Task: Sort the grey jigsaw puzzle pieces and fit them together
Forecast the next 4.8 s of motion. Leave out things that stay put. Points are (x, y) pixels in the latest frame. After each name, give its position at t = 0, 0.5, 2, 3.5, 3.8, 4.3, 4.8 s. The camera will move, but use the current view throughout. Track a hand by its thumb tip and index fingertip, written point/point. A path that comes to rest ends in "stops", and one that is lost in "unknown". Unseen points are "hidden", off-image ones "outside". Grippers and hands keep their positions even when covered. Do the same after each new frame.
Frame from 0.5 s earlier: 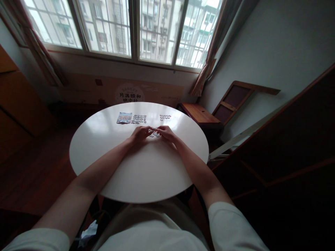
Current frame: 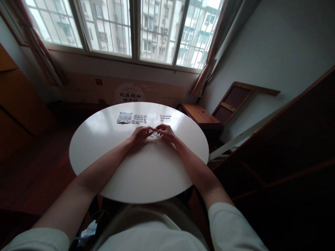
grey jigsaw piece: (155, 130) (168, 129) (167, 123) stops
left hand: (153, 132)/(153, 131) (152, 132)/(153, 131) (152, 133)/(154, 133) (150, 132)/(148, 135) (150, 132)/(148, 135) (150, 132)/(148, 135) (151, 132)/(151, 128)
right hand: (154, 131)/(156, 129) (170, 129)/(168, 128) (168, 124)/(166, 122) (157, 129)/(154, 127) (156, 130)/(154, 129) stops

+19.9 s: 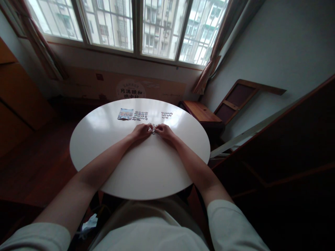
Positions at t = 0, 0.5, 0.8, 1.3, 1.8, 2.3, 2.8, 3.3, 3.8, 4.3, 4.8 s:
right hand: (155, 130)/(155, 130) (155, 130)/(155, 130) (155, 130)/(155, 130) (156, 130)/(155, 130) (155, 130)/(155, 130) (156, 130)/(155, 130) (156, 130)/(155, 130) (157, 128)/(155, 129) (160, 124)/(158, 125) (155, 130)/(155, 129) (157, 129)/(155, 129)

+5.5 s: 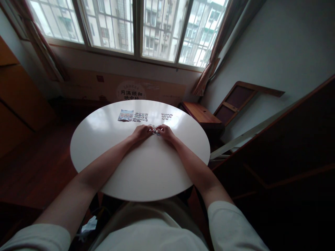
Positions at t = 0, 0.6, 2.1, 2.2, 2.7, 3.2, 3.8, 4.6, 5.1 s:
grey jigsaw piece: (157, 130) (156, 129) (169, 120) stops
right hand: (158, 130)/(155, 130) (156, 130)/(155, 130) (170, 121)/(168, 120) (171, 121)/(170, 118) (170, 121)/(168, 121) (162, 125)/(162, 124) (159, 132)/(160, 131) (155, 129)/(155, 129) (155, 129)/(155, 129)

